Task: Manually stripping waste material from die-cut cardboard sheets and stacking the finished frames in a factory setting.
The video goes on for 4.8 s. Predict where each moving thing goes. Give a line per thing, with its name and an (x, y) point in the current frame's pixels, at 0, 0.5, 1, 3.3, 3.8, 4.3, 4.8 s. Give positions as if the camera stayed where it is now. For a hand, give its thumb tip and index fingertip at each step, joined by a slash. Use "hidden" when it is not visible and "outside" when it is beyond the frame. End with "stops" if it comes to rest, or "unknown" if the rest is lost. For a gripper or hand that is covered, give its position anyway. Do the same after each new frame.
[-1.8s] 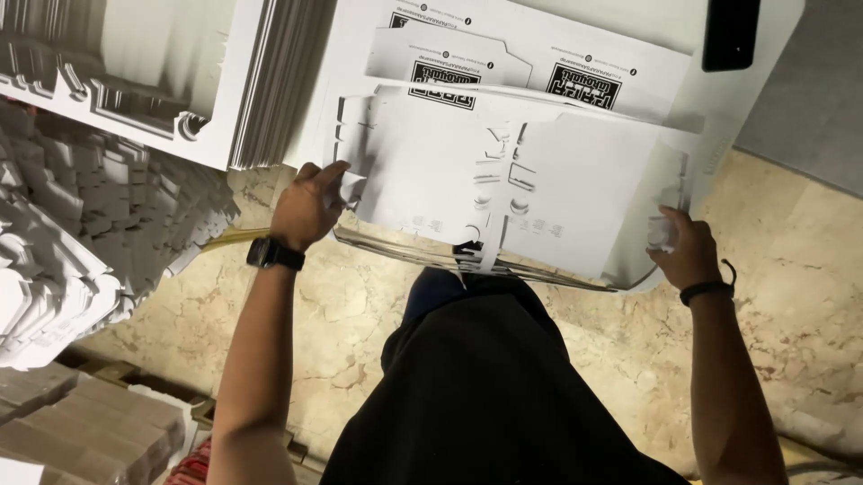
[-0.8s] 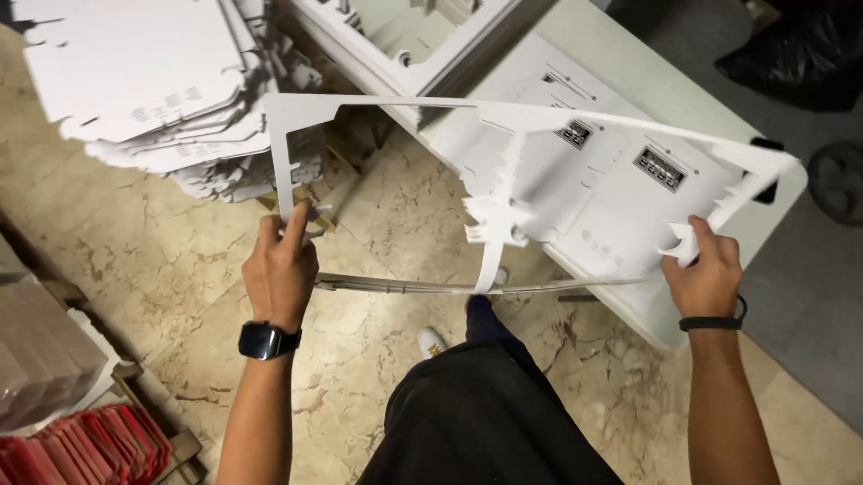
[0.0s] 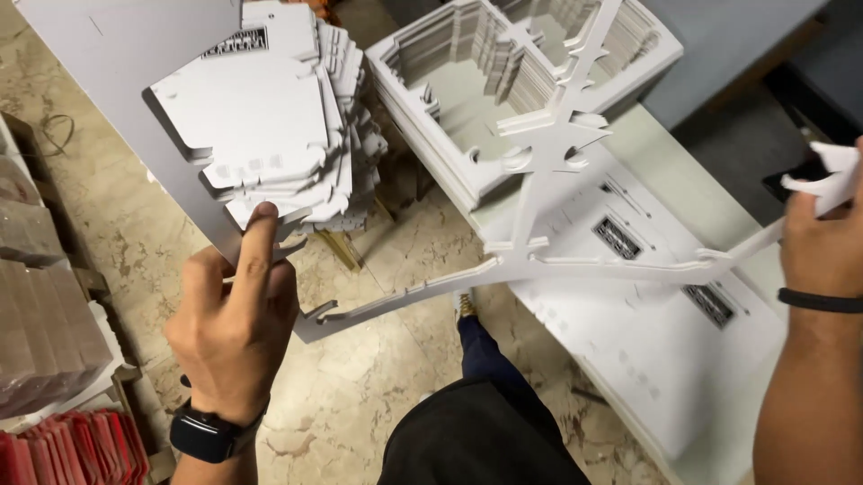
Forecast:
white cardboard waste frames: (556, 137) (500, 44) (514, 21) (519, 42) (519, 33) (519, 40) (514, 34)
left hand: (246, 253)/(263, 210) (337, 65)/(350, 15) (414, 15)/outside (425, 123)/(411, 97) (430, 115)/(416, 82) (434, 106)/(419, 96) (426, 105)/(415, 89)
right hand: (811, 185)/(826, 190) outside outside unknown

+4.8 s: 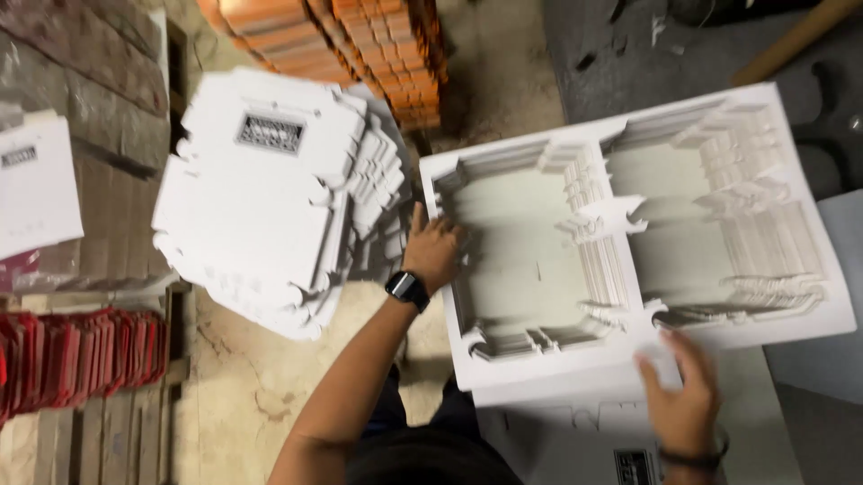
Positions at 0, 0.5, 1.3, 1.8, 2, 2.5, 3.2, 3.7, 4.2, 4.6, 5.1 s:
left hand: (462, 263)/(461, 236) (470, 262)/(469, 221) (467, 259)/(472, 240) (506, 221)/(503, 196) (552, 156)/(557, 131) (567, 142)/(570, 129) (561, 149)/(568, 126) (487, 158)/(484, 139) (471, 153)/(478, 142) (473, 149)/(477, 146) (470, 150)/(471, 152)
right hand: (641, 356)/(661, 335) (571, 402)/(597, 377) (508, 425)/(534, 400) (523, 434)/(547, 416) (527, 457)/(553, 442) (535, 479)/(559, 471) (541, 462)/(559, 450) (537, 478)/(558, 465) (528, 479)/(550, 465) (524, 475)/(545, 462) (523, 469)/(543, 456)

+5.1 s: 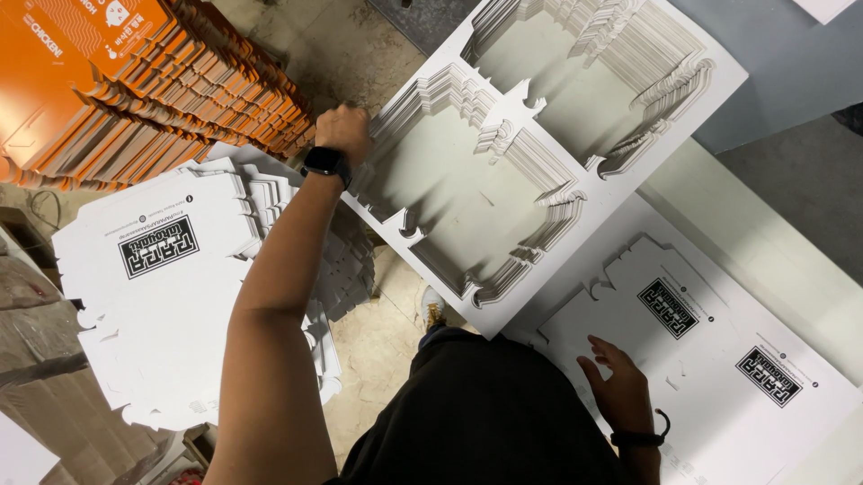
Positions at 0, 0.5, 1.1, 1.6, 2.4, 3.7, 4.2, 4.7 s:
left hand: (356, 131)/(358, 131) (376, 144)/(354, 130) (352, 189)/(364, 183) (410, 214)/(373, 215) (410, 238)/(412, 204) (407, 232)/(412, 201) (417, 239)/(415, 199) (455, 293)/(445, 224)
right hand: (582, 360)/(589, 338) (588, 376)/(598, 356) (606, 407)/(616, 389) (589, 424)/(601, 407) (500, 316)/(492, 310) (470, 279)/(470, 283) (570, 338)/(577, 327) (594, 428)/(610, 440)

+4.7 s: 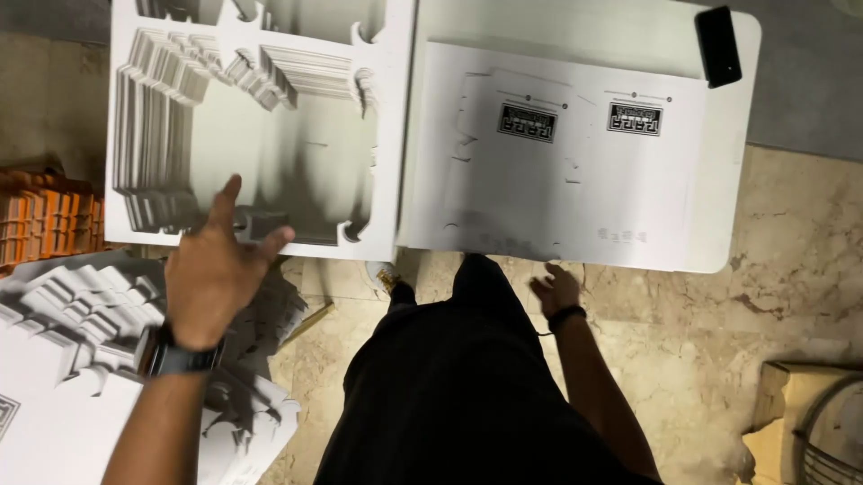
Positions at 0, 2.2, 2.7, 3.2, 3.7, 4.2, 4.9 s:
left hand: (306, 250)/(249, 196) outside unknown

